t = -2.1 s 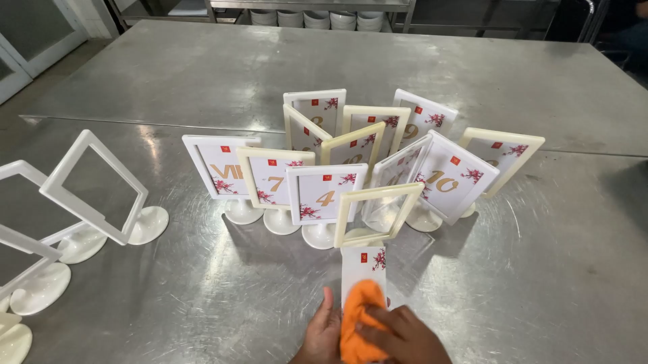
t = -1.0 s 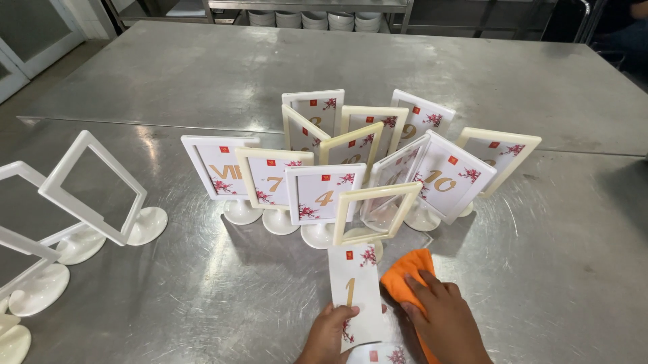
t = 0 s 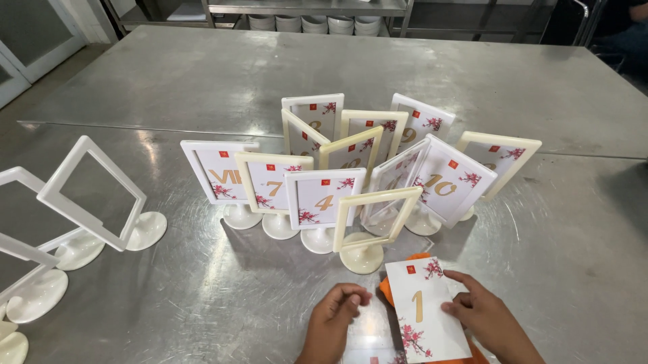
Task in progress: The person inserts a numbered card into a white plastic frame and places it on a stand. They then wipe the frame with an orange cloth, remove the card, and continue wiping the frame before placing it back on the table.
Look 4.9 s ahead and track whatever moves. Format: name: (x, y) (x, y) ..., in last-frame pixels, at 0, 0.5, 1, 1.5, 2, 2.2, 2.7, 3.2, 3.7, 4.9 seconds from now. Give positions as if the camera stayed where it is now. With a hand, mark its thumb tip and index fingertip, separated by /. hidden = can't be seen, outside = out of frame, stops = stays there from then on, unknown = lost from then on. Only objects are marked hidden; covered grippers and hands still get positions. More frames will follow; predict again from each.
floral card numbered 1: (425, 308) (424, 314) (424, 314) (424, 314) (423, 309) (423, 307) (451, 275) (485, 298) (467, 303) (433, 295)
cream plastic frame stand: (374, 219) (374, 219) (374, 265) (386, 289) (347, 265) (349, 265) (336, 255) (351, 267) (362, 277) (375, 288)
left hand: (356, 298)/(366, 296) (333, 273)/(324, 236) (332, 282)/(340, 272) (336, 290)/(346, 278) (308, 270)/(307, 260) (311, 271)/(310, 263) (300, 271)/(297, 264) (312, 282)/(311, 272) (319, 283)/(321, 276) (335, 296)/(338, 284)
right hand: (446, 304)/(441, 276) (406, 253)/(413, 216) (400, 282)/(394, 268) (414, 286)/(407, 284) (417, 299)/(437, 259) (438, 289)/(431, 243) (477, 278)/(481, 275) (511, 318)/(528, 297) (489, 315)/(501, 296) (461, 292)/(535, 268)

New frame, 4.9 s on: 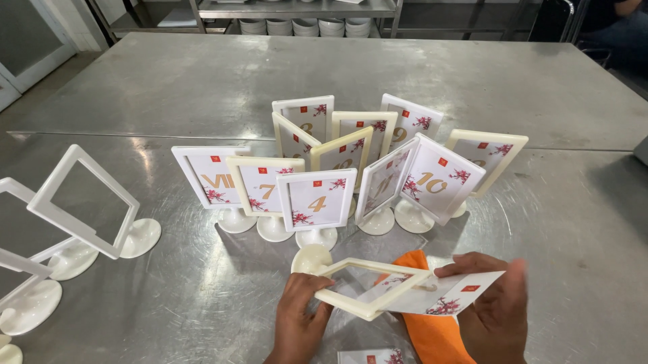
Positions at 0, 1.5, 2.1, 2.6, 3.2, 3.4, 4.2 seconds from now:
floral card numbered 1: (427, 292) (370, 285) (364, 262) (365, 221) stops
cream plastic frame stand: (371, 287) (372, 284) (365, 261) (366, 219) stops
left hand: (331, 296)/(334, 285) (342, 297)/(344, 280) (322, 278)/(324, 266) (354, 291)/(328, 246) outside/(373, 317) outside/(370, 318) outside/(361, 322)
right hand: (455, 288)/(524, 261) (383, 292)/(377, 281) (392, 283)/(386, 266) (383, 270)/(402, 227) (378, 360)/(376, 318) (381, 363)/(376, 314) outside/(382, 327)

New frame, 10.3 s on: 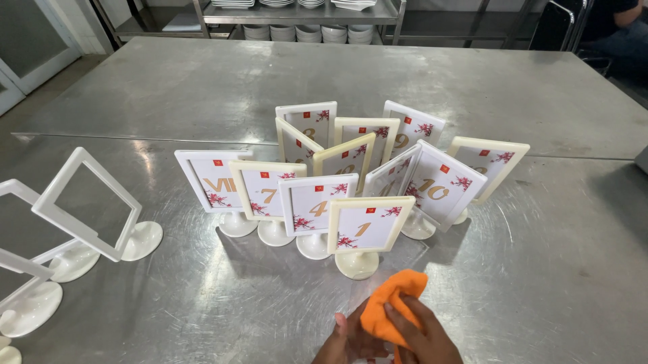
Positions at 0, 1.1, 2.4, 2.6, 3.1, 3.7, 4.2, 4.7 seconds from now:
orange cloth: (391, 306) (359, 327) (345, 343) (364, 328) (379, 306) (417, 285) (441, 309) (441, 309)
clear plastic sheet: (373, 324) (361, 329) (351, 322) (347, 326) (364, 324) (377, 330) (377, 330) (359, 325)
left hand: (344, 317)/(389, 292) (332, 309)/(380, 297) (319, 293)/(362, 279) (317, 294)/(359, 277) (332, 302)/(384, 290) (358, 323)/(384, 300) (355, 307)/(369, 299) (338, 318)/(359, 277)
right hand: (401, 338)/(385, 311) (369, 358)/(364, 329) outside/(352, 338) outside/(364, 339) (391, 343)/(376, 316) (437, 318)/(421, 282) (397, 343)/(395, 303) outside/(358, 341)

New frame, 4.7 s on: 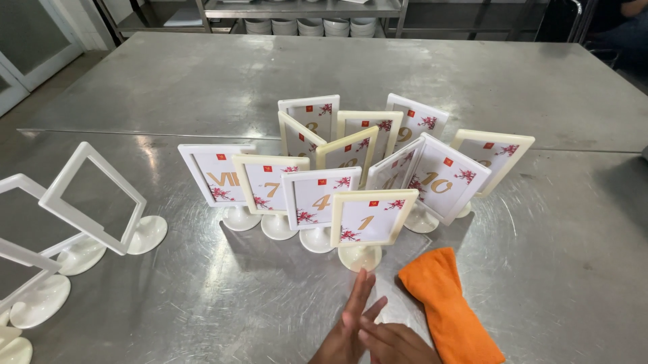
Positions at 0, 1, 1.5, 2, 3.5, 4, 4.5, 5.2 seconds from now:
orange cloth: (448, 305) (352, 339) (351, 333) (350, 328) (384, 304) (373, 313) (373, 323) (373, 326)
left hand: (344, 311)/(364, 271) (332, 292)/(369, 275) (321, 287)/(360, 266) (325, 286)/(375, 276) (339, 299)/(384, 306) (335, 291)/(377, 279) (327, 286)/(361, 266) (324, 287)/(358, 266)
right hand: outside/(363, 334) (355, 357)/(358, 340) unknown

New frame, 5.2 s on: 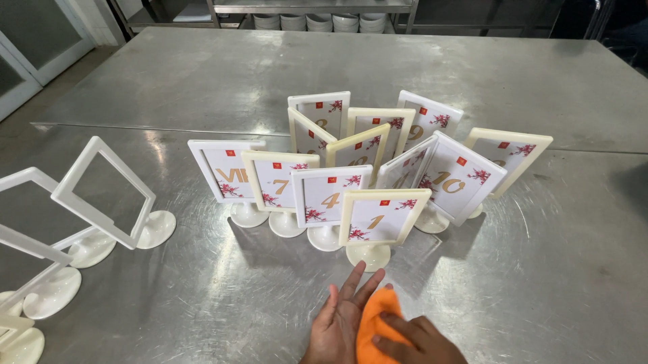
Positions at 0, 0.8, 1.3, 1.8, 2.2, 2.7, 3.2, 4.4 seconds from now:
orange cloth: (380, 325) (381, 321) (375, 322) (390, 306) (361, 331) (424, 288) (430, 305) (430, 305)
floral card numbered 1: (380, 219) (380, 219) (380, 219) (380, 219) (380, 219) (380, 219) (380, 219) (377, 256)
cream plastic frame stand: (381, 217) (381, 217) (381, 217) (381, 217) (381, 217) (381, 217) (381, 217) (379, 254)
clear plastic sheet: (361, 322) (366, 324) (377, 326) (380, 325) (368, 318) (380, 321) (420, 319) hidden
left hand: (331, 284)/(366, 264) (335, 291)/(383, 276) (348, 301)/(405, 306) (344, 301)/(408, 294) (341, 287)/(364, 264) (361, 294)/(374, 295) (380, 313)/(385, 330) (341, 270)/(354, 254)
right hand: (385, 362)/(379, 332) (389, 356)/(380, 328) (378, 355)/(373, 329) (405, 332)/(386, 312) outside/(356, 357) (436, 305)/(423, 283) (457, 296)/(453, 288) (399, 268)/(403, 257)

